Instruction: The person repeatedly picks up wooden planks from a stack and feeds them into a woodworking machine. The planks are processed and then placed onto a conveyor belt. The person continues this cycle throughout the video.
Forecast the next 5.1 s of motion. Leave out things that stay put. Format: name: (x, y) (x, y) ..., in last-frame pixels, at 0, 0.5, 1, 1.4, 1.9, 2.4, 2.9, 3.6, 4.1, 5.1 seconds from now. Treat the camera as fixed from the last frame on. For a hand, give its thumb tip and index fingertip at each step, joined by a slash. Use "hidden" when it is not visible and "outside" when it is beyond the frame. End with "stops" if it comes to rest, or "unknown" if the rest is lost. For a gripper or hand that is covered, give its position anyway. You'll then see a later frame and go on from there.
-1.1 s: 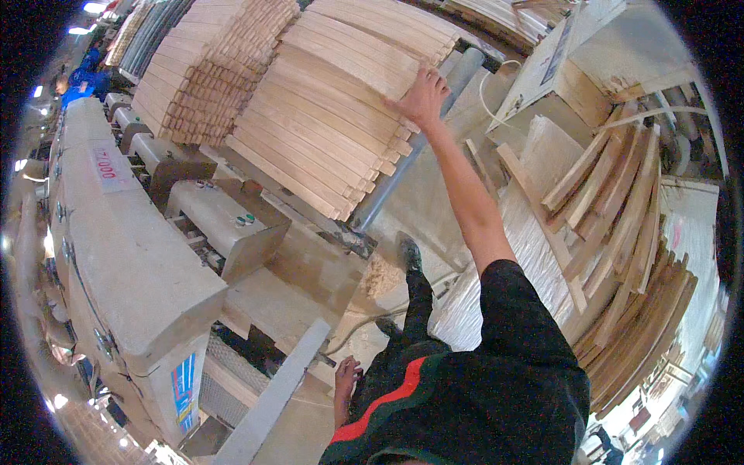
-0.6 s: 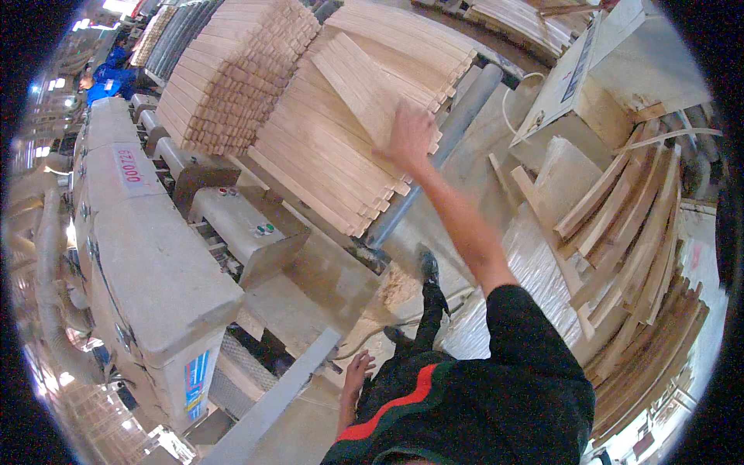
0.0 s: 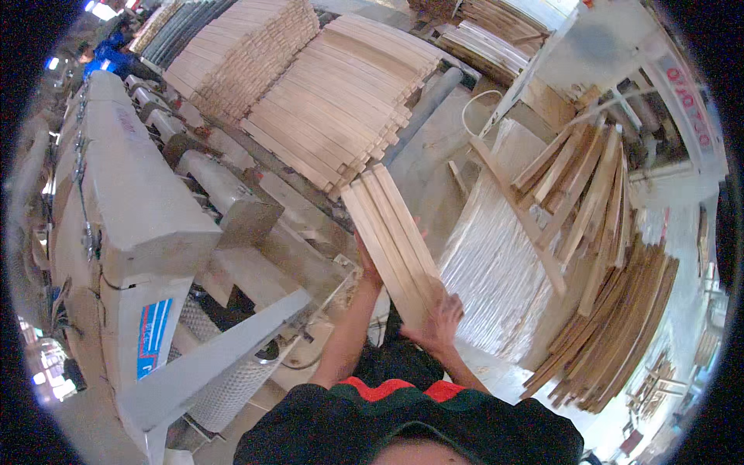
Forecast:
bundle of light wooden planks: (393, 246) (318, 401) (255, 393) (256, 406) (253, 398) (242, 383) (231, 369) (182, 342) stops
left hand: (357, 230)/(403, 213) (292, 390)/(323, 372) (250, 403)/(254, 382) (258, 420)/(269, 402) (267, 418)/(273, 404) (260, 401)/(264, 394) (247, 396)/(253, 383) (269, 394)/(281, 382) (331, 365)/(331, 358) (351, 285)/(358, 282)
right hand: (406, 331)/(443, 287) (391, 414)/(400, 392) (303, 430)/(291, 404) (296, 428)/(286, 405) (297, 422)/(285, 399) (280, 411)/(271, 388) (269, 401)/(263, 383) (285, 390)/(290, 375) (382, 187)/(401, 163) (377, 116)/(404, 78)

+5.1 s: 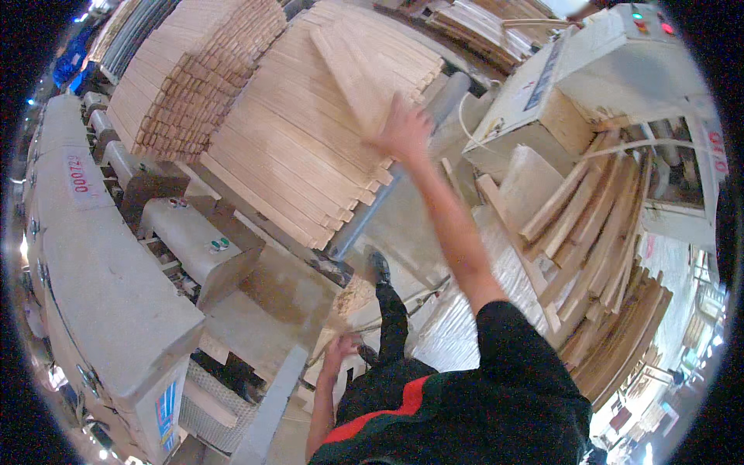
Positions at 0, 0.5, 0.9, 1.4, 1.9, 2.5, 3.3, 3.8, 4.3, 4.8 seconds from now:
bundle of light wooden planks: (358, 81) (384, 340) (365, 442) outside (254, 456) (243, 457) (237, 448) (234, 453) (227, 442) (227, 442)
long curved wooden slat: hidden hidden hidden hidden hidden hidden outside outside outside (509, 399)
left hand: (345, 337)/(351, 328) (352, 284)/(390, 262) (348, 406)/(379, 392) (257, 440)/(257, 421) (290, 438)/(295, 425) (277, 437)/(276, 422) (258, 427)/(252, 418) (247, 428)/(243, 420) (279, 422)/(284, 413) (295, 409)/(305, 405)
right hand: (369, 145)/(404, 93) (398, 372)/(436, 332) (422, 424)/(435, 407) (328, 456)/(319, 444) (296, 446)/(290, 436) (279, 443)/(271, 433) (312, 427)/(314, 413) (339, 418)/(341, 404) (339, 339)/(348, 316) (426, 280)/(427, 269)

